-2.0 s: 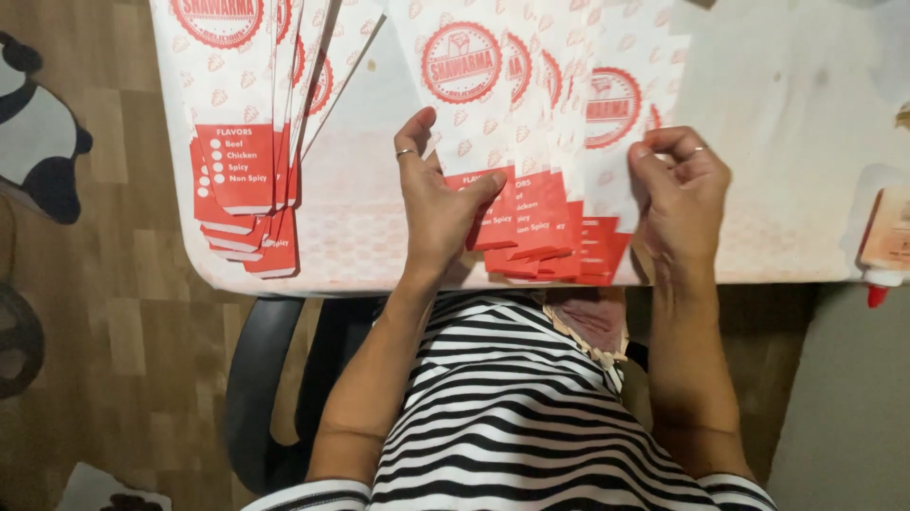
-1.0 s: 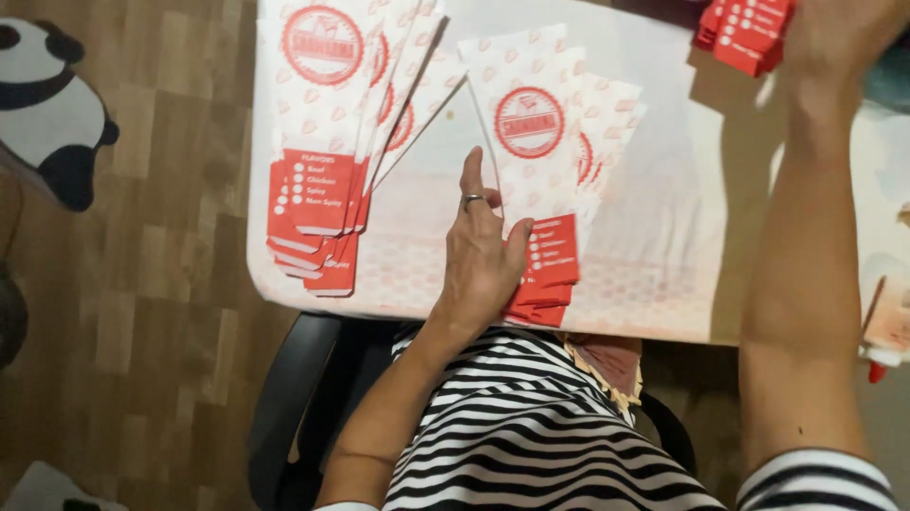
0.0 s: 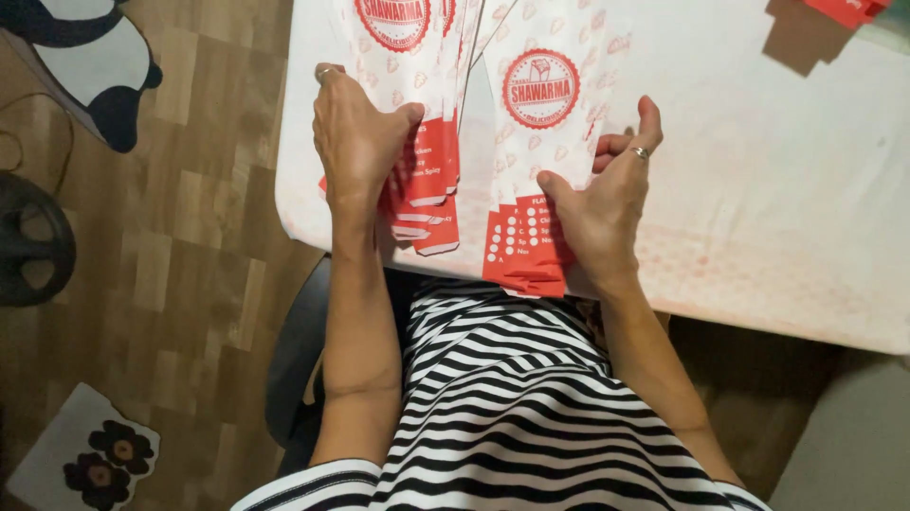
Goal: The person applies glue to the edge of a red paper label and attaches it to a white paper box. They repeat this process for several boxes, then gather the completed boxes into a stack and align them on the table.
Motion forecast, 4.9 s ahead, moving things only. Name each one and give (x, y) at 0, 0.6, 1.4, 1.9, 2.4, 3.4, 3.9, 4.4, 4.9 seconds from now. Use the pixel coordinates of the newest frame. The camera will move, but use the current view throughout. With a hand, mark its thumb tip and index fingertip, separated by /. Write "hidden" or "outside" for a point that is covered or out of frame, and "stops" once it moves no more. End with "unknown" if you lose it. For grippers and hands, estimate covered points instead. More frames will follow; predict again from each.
stack of red and white shawarma boxes: (537, 142) (650, 116) (526, 115) (571, 142) (597, 160) (599, 144) stops
stack of red and white shawarma boxes: (405, 92) (455, 117) hidden hidden hidden hidden hidden hidden hidden
round brown cloth with cream frill: (622, 340) (622, 340) (622, 340) (622, 340) (622, 340) (655, 356) outside (824, 218) (822, 227)
left hand: (420, 109)/(348, 85) (471, 140)/(421, 86) (534, 138)/(514, 88) (490, 164)/(458, 79) (540, 159)/(511, 39) (647, 365)/(646, 361) outside (762, 292)/(840, 219) (799, 258)/(827, 233)
right hand: (541, 172)/(647, 102) (647, 146)/(744, 66) (535, 180)/(585, 78) (656, 205)/(657, 136) (653, 194)/(646, 133) (643, 367)/(664, 333) (861, 307)/outside (811, 266)/(864, 230) (844, 296)/(894, 271)

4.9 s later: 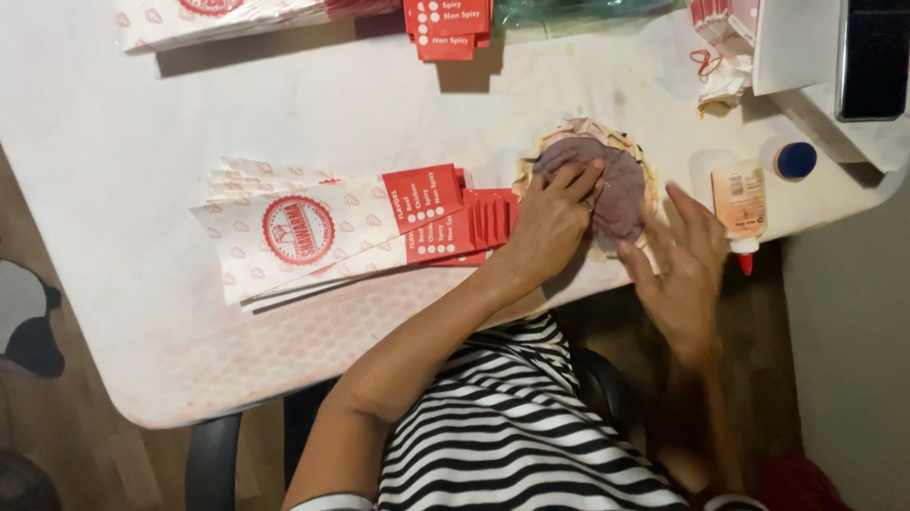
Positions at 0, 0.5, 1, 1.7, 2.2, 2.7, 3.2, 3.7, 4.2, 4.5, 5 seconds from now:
stack of red and white shawarma boxes: (350, 227) (350, 227) (350, 227) (350, 227) (350, 227) (350, 227) (356, 226) (351, 250) (308, 250) (316, 217) (344, 226)
round brown cloth with cream frill: (594, 185) (616, 158) (559, 198) (556, 161) (593, 177) (592, 184) (598, 193) stops
left hand: (591, 218)/(597, 189) (616, 174)/(595, 120) (561, 193)/(589, 168) (569, 151)/(595, 144) (587, 186)/(594, 203) (584, 234)/(585, 213) (362, 248)/(340, 170) (340, 240)/(330, 194) (245, 283)/(190, 217) (249, 273)/(162, 200) (293, 289)/(242, 243)
right hand: (619, 244)/(641, 206) (567, 198)/(583, 184) (559, 223)/(558, 225) (567, 243)/(540, 233) (575, 188)/(575, 180) (589, 173)/(608, 216) (511, 158)/(514, 122) (438, 247)/(425, 201) (434, 222)/(391, 201) (434, 231)/(464, 133) (431, 252)/(472, 130)

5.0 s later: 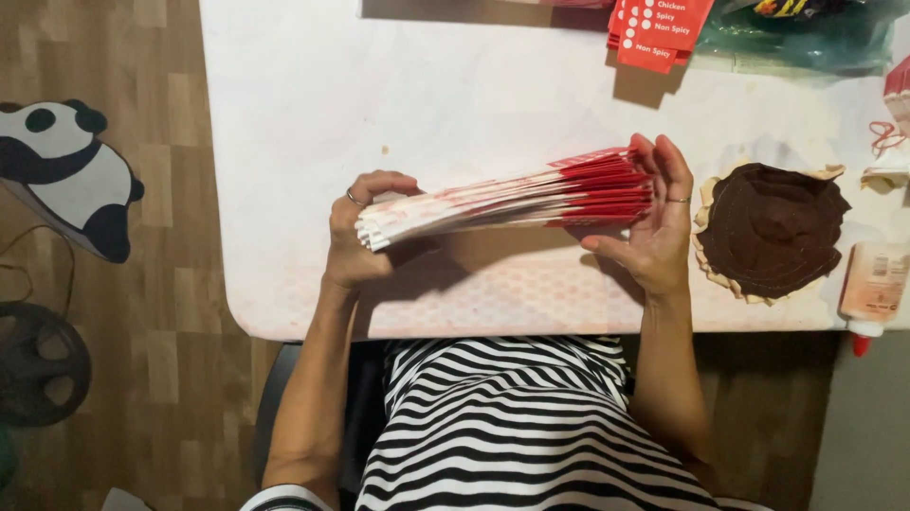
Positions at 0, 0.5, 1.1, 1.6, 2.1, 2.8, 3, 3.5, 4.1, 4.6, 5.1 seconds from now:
stack of red and white shawarma boxes: (509, 199) (513, 206) (510, 214) (501, 207) (501, 211) (504, 224) (513, 222) (602, 111) (610, 173) (613, 140) (492, 153)
left hand: (444, 244)/(411, 189) (442, 230)/(403, 160) (442, 252)/(411, 181) (430, 242)/(398, 175) (449, 259)/(400, 176) (452, 269)/(402, 155) (510, 318)/(483, 199) (576, 178)/(558, 157) (588, 235)/(547, 104) (578, 189)/(560, 124) (464, 170)/(462, 146)
right hand: (577, 246)/(663, 141) (566, 239)/(654, 131) (485, 285)/(537, 161) (450, 266)/(476, 187) (445, 273)/(457, 182) (583, 205)/(565, 221) (568, 202)/(570, 217) (566, 206)/(628, 174) (545, 198)/(588, 157) (578, 167)/(579, 181) (636, 95)/(643, 108)

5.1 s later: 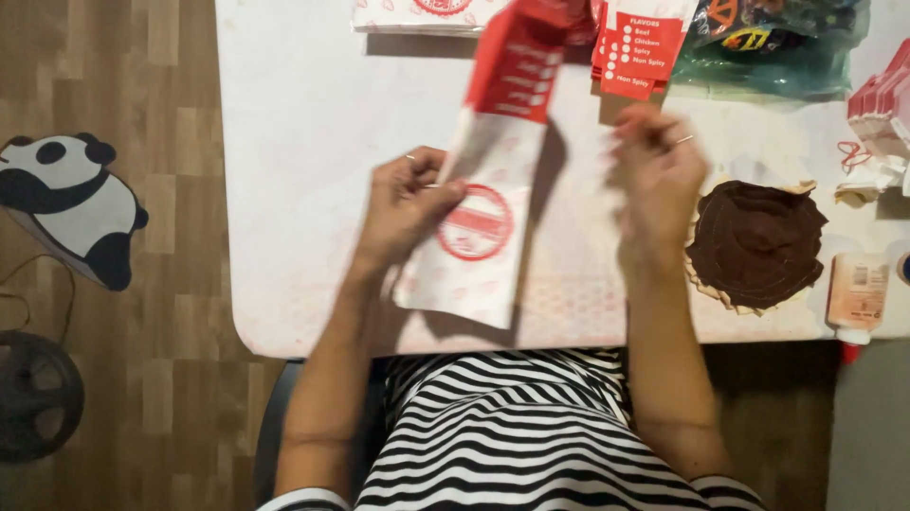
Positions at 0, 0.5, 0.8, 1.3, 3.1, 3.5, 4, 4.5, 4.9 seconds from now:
stack of red and white shawarma boxes: (491, 170) (402, 183) (384, 195) stops
thick stack of red and white shawarma boxes: (640, 43) (626, 55) (626, 55) (625, 53) (585, 176) (627, 155) (646, 167) (659, 217) (666, 265)
left hand: (464, 188)/(462, 167) (396, 187)/(371, 106) (616, 67)/(597, 84) (615, 46)/(598, 64) (580, 178)/(558, 153) (583, 231)/(569, 160) (595, 248)/(560, 131) (597, 249)/(551, 130) (609, 255)/(562, 135)
right hand: (619, 118)/(626, 129) (647, 38)/(648, 42) (660, 23)/(653, 42) (643, 34)/(659, 32) (669, 204)/(742, 199) (599, 229)/(675, 164) (606, 250)/(696, 162) (625, 288)/(737, 161) (739, 217)/(739, 210)

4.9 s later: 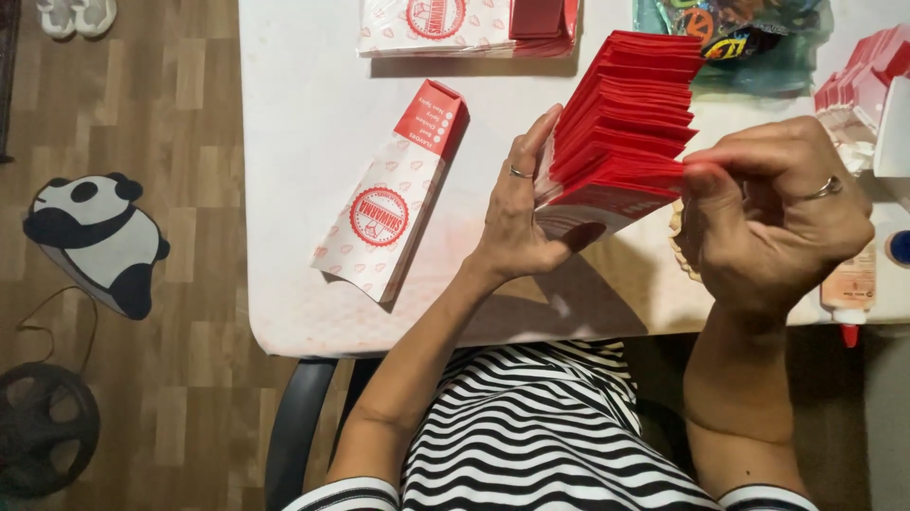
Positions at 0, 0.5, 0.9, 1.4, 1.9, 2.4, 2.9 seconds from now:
thick stack of red and white shawarma boxes: (619, 142) (613, 137) (615, 140) (613, 151) (620, 156) (618, 149) (635, 160)
left hand: (603, 226)/(550, 114) (600, 219)/(545, 113) (600, 222)/(547, 115) (599, 226)/(550, 126) (597, 238)/(564, 151) (581, 221)/(552, 160) (582, 227)/(571, 189)
right hand: (703, 153)/(708, 155) (685, 222)/(706, 87) (692, 197)/(689, 60) (684, 233)/(724, 25) (637, 222)/(710, 93) (579, 217)/(618, 154) (597, 208)/(652, 162)

